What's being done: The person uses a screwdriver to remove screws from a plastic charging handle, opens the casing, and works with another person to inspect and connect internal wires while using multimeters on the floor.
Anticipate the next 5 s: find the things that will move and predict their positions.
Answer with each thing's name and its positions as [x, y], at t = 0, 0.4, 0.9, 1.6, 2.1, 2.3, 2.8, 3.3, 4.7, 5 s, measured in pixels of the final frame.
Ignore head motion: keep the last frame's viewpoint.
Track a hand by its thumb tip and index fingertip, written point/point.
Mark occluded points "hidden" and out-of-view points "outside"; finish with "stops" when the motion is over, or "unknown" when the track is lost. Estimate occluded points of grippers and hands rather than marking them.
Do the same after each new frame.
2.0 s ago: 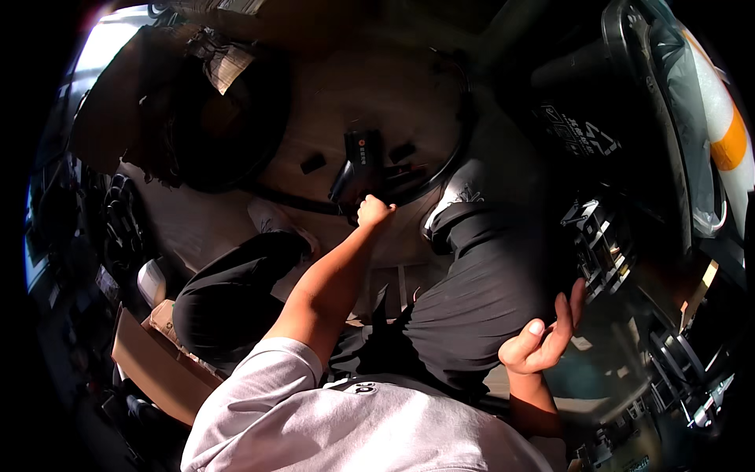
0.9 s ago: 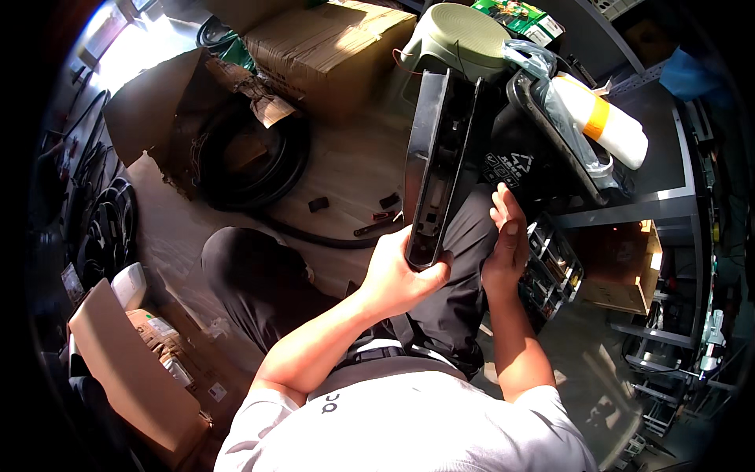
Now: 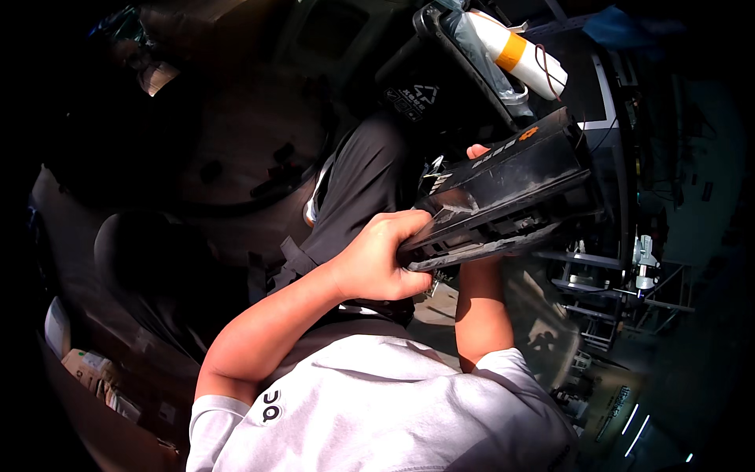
black plastic charging handle: [501, 198] [499, 202] [504, 199] [503, 195] [495, 187] [494, 184] [493, 182] [489, 181] [452, 182] [449, 185]
left hand: [423, 276]/[420, 248] [418, 270]/[417, 243] [420, 273]/[414, 250] [421, 271]/[418, 247] [439, 269]/[424, 251] [431, 246]/[430, 253] [433, 236]/[425, 253] [434, 238]/[419, 257] [415, 261]/[427, 213] [414, 265]/[442, 200]
right hand: [522, 196]/[494, 161] [520, 199]/[485, 156] [530, 213]/[494, 165] [527, 208]/[485, 162] [517, 199]/[476, 167] [510, 197]/[479, 173] [517, 198]/[480, 170] [498, 194]/[476, 175] [456, 194]/[452, 178] [446, 200]/[452, 180]

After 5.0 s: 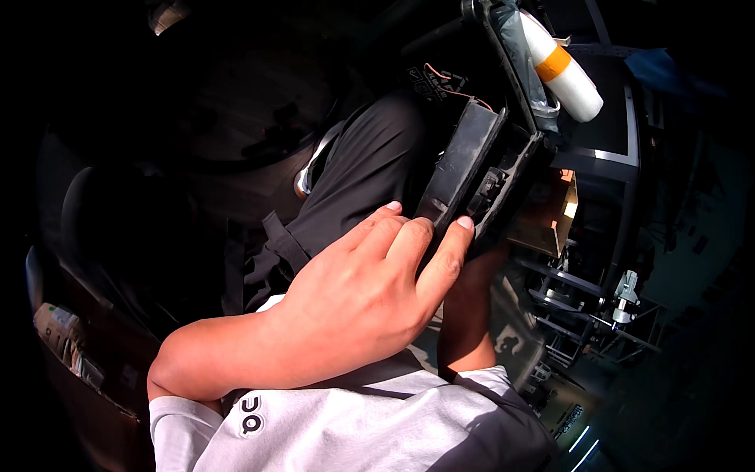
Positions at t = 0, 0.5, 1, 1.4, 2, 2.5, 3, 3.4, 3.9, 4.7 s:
black plastic charging handle: [472, 195] [468, 191] [470, 192] [468, 192] [466, 192] [488, 196] [467, 177] [471, 164] [470, 157] [465, 143]
left hand: [421, 284]/[473, 220] [413, 291]/[463, 218] [404, 250]/[478, 147] [408, 228]/[467, 155] [429, 193]/[454, 159] [426, 199]/[455, 178] [414, 196]/[433, 158] [436, 146]/[448, 113] [457, 136]/[451, 117] [437, 169]/[440, 98]
right hand: [459, 205]/[470, 185] [477, 202]/[463, 182] [474, 186]/[457, 165] [468, 186]/[448, 169] [461, 179]/[442, 162] [448, 181]/[440, 163] [424, 176]/[428, 159] [466, 145]/[439, 128] [460, 152]/[432, 136] [460, 150]/[436, 135]

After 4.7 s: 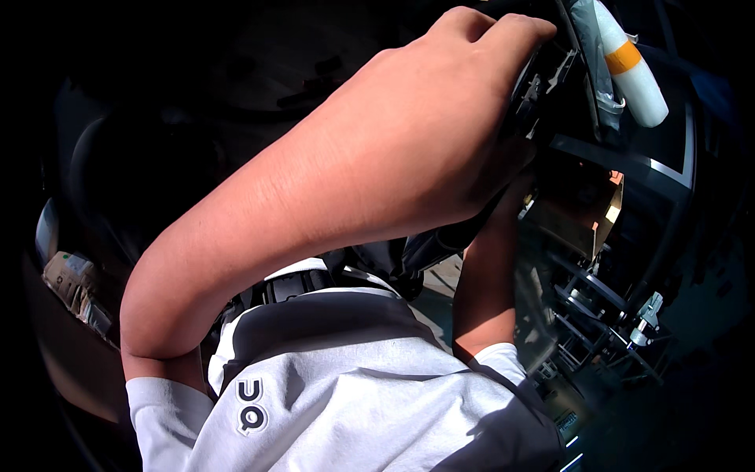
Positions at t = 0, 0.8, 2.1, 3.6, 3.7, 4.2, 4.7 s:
black plastic charging handle: [528, 118] [502, 124] [437, 222] [495, 182] [516, 141] [532, 202] [539, 234]
left hand: [499, 143]/[512, 52] [478, 242]/[450, 166] [397, 190]/[413, 135] [415, 224]/[431, 146] [452, 241]/[451, 141] [431, 235]/[424, 177] [434, 246]/[433, 195]
right hand: [517, 126]/[492, 105] [517, 131]/[497, 117] [499, 172]/[522, 126] [514, 172]/[498, 148] [502, 158]/[483, 132] [561, 215]/[515, 136] [556, 224]/[535, 144]

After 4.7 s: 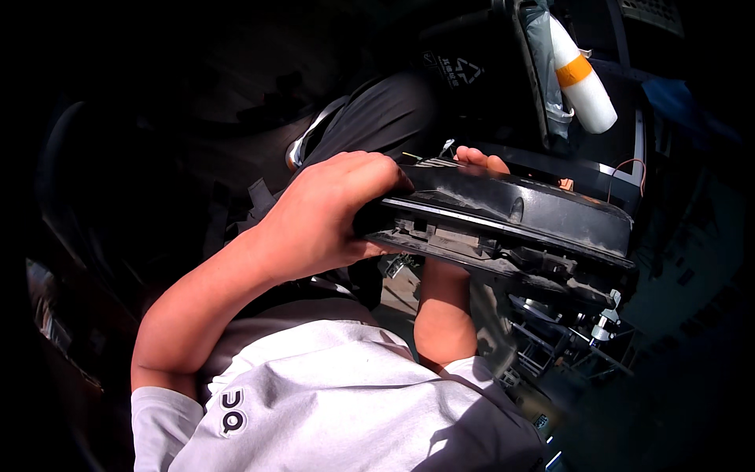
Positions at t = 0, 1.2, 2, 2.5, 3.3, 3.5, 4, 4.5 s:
black plastic charging handle: [495, 227] [485, 223] [491, 217] [490, 207] [488, 194] [479, 187] [485, 188] [490, 192]
left hand: [397, 244]/[397, 193] [384, 253]/[387, 200] [393, 256]/[392, 199] [408, 262]/[412, 197] [412, 247]/[408, 211] [409, 226]/[388, 234] [431, 225]/[400, 249] [427, 228]/[387, 256]
right hand: [510, 217]/[488, 149] [494, 217]/[463, 150] [499, 212]/[464, 150] [506, 205]/[461, 148] [505, 199]/[448, 146] [501, 188]/[443, 144] [503, 191]/[451, 145] [503, 192]/[450, 146]

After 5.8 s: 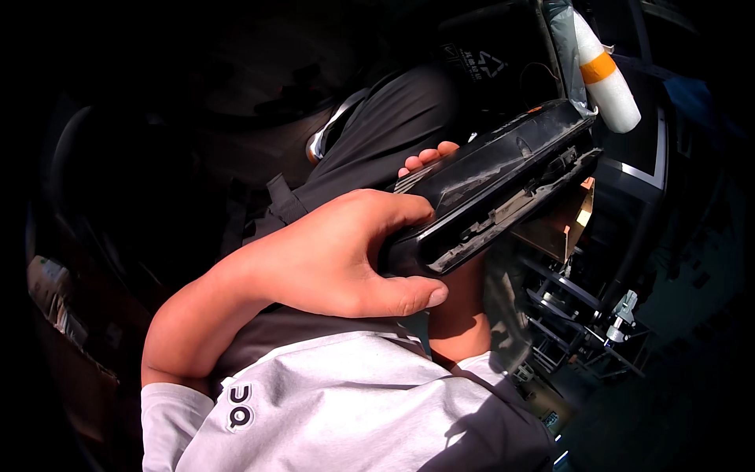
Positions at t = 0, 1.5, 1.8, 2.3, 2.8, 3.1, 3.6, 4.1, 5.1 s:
black plastic charging handle: [495, 189] [509, 198] [509, 202] [507, 201] [506, 202] [508, 208] [507, 202] [193, 60] outside
left hand: [433, 305]/[424, 259] [414, 293]/[407, 263] [409, 292]/[401, 263] [406, 290]/[399, 262] [403, 289]/[399, 261] [433, 299]/[392, 265] [431, 259]/[397, 267] [123, 69]/[183, 83] outside/[266, 11]
right hand: [515, 182]/[445, 141] [533, 195]/[469, 137] [534, 196]/[474, 137] [531, 197]/[473, 139] [531, 198]/[472, 141] [516, 193]/[468, 141] [512, 196]/[467, 145] [517, 165]/[505, 154] [351, 247]/[345, 254]

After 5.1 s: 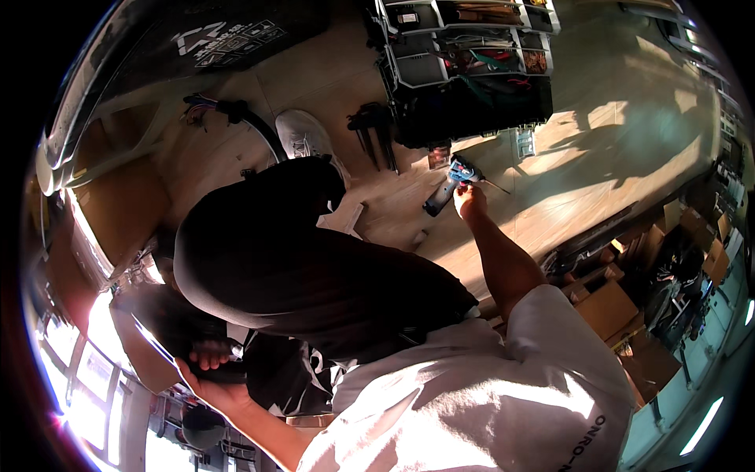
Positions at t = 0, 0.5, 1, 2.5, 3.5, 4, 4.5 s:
black plastic charging handle: [177, 330] [175, 322] [181, 332] [170, 348] [155, 372] [150, 376] [154, 390]
orange and black screwdriver: hidden hidden hidden [310, 154] [213, 397] [208, 394] [204, 394]
left hand: [175, 356]/[194, 359] [174, 348]/[192, 353] [179, 360]/[198, 363] [179, 367]/[192, 360] [196, 368]/[195, 370] [193, 369]/[188, 374] [179, 399]/[189, 374]
right hand: [458, 187]/[462, 192] [449, 169]/[452, 174] [469, 108]/[494, 94] [301, 162]/[310, 154] [229, 406]/[205, 395] [229, 395]/[198, 396] [233, 397]/[205, 400]

